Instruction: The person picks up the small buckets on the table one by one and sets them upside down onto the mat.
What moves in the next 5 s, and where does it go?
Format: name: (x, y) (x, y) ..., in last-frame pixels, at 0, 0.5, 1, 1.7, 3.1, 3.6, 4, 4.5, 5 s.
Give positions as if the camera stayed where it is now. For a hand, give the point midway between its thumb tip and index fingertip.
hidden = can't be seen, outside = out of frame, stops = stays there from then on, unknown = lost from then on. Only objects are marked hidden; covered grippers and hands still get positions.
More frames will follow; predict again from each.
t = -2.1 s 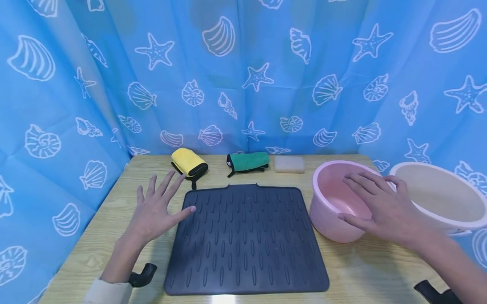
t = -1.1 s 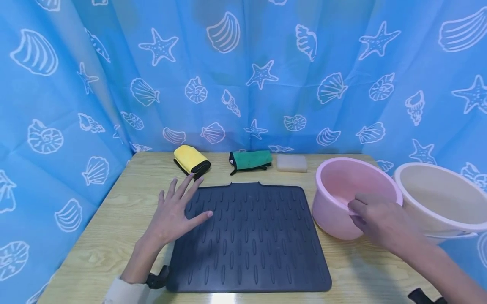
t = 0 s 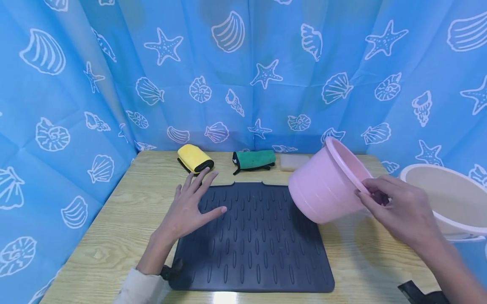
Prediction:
pink plastic bucket: (330, 182) (314, 176) (301, 175) (289, 174) (267, 173) (251, 175) (232, 178) (211, 181) (191, 186)
right hand: (359, 192) (346, 184) (335, 180) (325, 180) (303, 180) (302, 186) (302, 204) (298, 225) (296, 240)

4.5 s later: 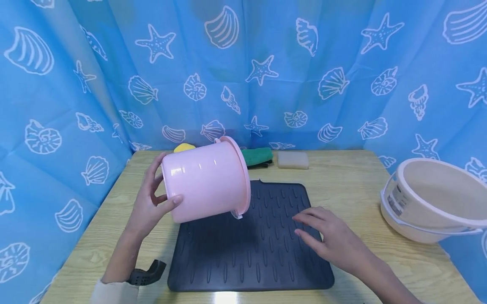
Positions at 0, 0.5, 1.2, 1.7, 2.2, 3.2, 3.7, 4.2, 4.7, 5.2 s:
pink plastic bucket: (207, 181) (187, 186) (164, 186) (154, 186) (150, 186) (131, 185) (164, 187) (178, 188) (184, 188) (193, 188)
left hand: (180, 174) (161, 177) (139, 176) (132, 173) (131, 171) (125, 165) (157, 167) (172, 167) (180, 166) (189, 162)
right hand: (297, 223) (295, 238) (294, 254) (296, 260) stops

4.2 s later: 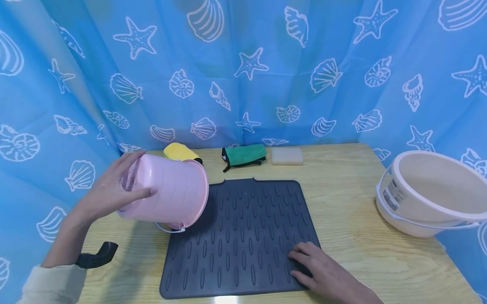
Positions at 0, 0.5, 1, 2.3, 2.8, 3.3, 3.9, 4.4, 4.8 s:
pink plastic bucket: (165, 192) (172, 192) (181, 191) (195, 191) (199, 191) (201, 191) (204, 191) stops
left hand: (158, 169) (166, 168) (176, 164) (203, 163) (210, 163) (213, 163) (220, 163) (223, 164) (224, 164)

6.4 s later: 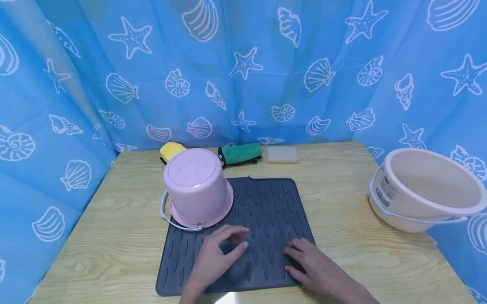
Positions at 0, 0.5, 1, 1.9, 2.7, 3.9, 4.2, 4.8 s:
cream plastic bucket with label: (425, 190) (425, 190) (425, 190) (425, 191) (410, 182) (346, 176) (335, 174) (316, 172)
left hand: (251, 232) (254, 244) (256, 255) (255, 256) (255, 256) (255, 248) (251, 230) (260, 189)
right hand: (285, 256) (290, 252) (327, 217) (405, 191) (411, 194) (365, 186) (359, 184) (347, 179)

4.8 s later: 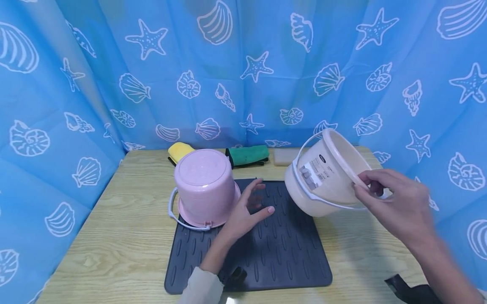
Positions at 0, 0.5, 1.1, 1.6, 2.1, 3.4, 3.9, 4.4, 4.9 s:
cream plastic bucket with label: (327, 174) (310, 171) (298, 167) (297, 166) (286, 157) (264, 154) (267, 155) (273, 159) (273, 172)
left hand: (270, 191) (274, 176) (265, 169) (265, 166) (250, 158) (240, 139) (251, 135) (269, 135) (281, 147)
right hand: (358, 182) (342, 178) (333, 174) (336, 181) (345, 206) (298, 266) stops

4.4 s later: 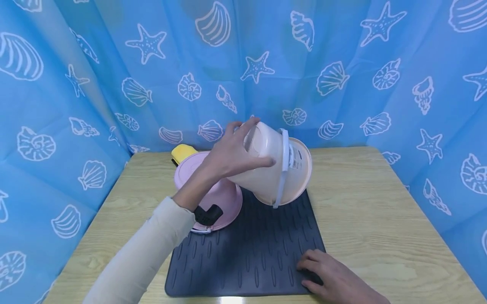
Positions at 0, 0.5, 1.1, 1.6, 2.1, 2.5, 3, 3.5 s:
cream plastic bucket with label: (269, 164) (272, 176) (272, 180) (271, 181) (272, 181) (274, 183) stops
left hand: (268, 138) (281, 149) (286, 156) (286, 157) (292, 160) (296, 162) (299, 163) (301, 164)

